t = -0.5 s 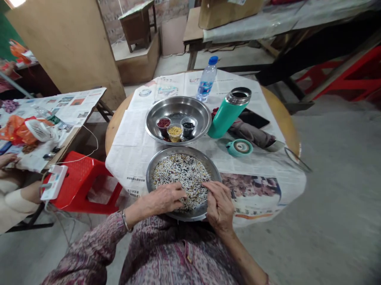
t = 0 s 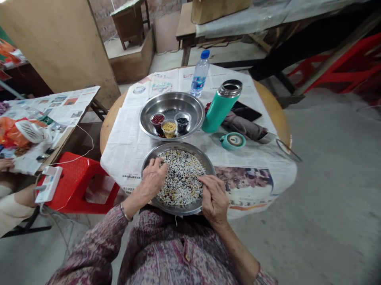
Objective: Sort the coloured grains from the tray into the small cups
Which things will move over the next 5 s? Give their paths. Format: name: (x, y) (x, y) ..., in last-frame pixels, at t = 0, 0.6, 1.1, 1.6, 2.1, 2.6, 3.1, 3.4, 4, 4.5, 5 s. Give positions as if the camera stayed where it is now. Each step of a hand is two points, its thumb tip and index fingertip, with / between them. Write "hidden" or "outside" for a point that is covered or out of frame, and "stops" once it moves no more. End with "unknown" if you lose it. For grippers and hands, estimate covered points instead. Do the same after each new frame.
left hand: (167, 173)/(169, 169) (195, 180)/(200, 174) (174, 194)/(176, 183) (181, 166)/(180, 157) (188, 188)/(193, 188) (174, 169)/(181, 168) (157, 180)/(165, 179) (156, 174)/(164, 171) (147, 162)/(152, 161) stops
right hand: (205, 188)/(196, 179) (208, 187)/(205, 174) (208, 187)/(204, 174) (207, 186)/(204, 174) (207, 187)/(204, 175) (208, 187)/(204, 175) (189, 193)/(184, 186) (183, 186)/(178, 187) (178, 169)/(175, 169) (167, 180)/(160, 180) unknown

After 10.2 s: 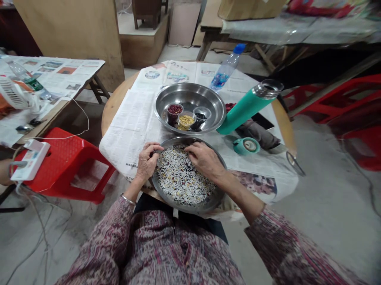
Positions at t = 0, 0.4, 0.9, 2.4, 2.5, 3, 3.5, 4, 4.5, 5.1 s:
right hand: (191, 155)/(184, 155) (193, 190)/(187, 191) (189, 181)/(185, 185) (177, 174)/(169, 175) (178, 166)/(170, 165) (194, 166)/(192, 168) (182, 179)/(176, 180) (185, 175)/(180, 176) (189, 181)/(182, 181) (180, 180)/(175, 182)

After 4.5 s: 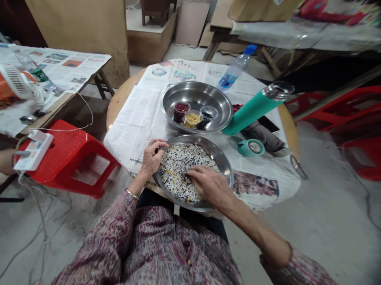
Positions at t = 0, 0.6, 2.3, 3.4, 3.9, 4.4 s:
left hand: (162, 150)/(168, 148) (162, 150)/(168, 148) (186, 190)/(194, 188) (189, 165)/(192, 164) (183, 186)/(187, 189) (186, 164)/(190, 165)
right hand: (193, 178)/(185, 178) (184, 177)/(179, 179) (204, 187)/(195, 183) (198, 166)/(193, 165) (202, 187)/(194, 183) (195, 167)/(190, 163)

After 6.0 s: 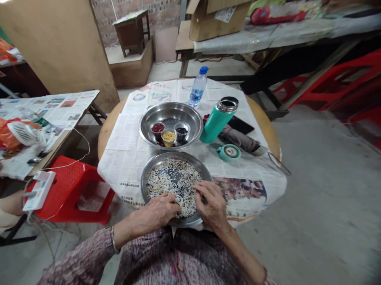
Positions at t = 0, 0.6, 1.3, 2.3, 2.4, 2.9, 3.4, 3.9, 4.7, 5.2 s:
right hand: (198, 192)/(191, 188) (200, 190)/(195, 185) (204, 188)/(197, 183) (207, 187)/(200, 179) stops

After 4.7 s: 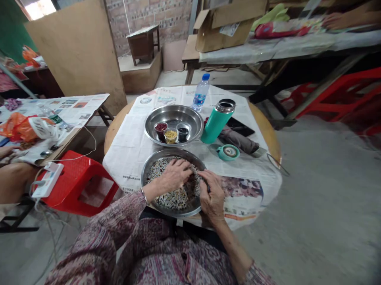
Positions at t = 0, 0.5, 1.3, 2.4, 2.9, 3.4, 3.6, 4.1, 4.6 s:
left hand: (188, 178)/(191, 174) (177, 196)/(179, 187) (179, 182)/(184, 184) (172, 198)/(178, 200) (175, 175)/(176, 164) (189, 190)/(193, 193) (194, 192)/(195, 192) (164, 182)/(162, 178) (180, 174)/(185, 167)

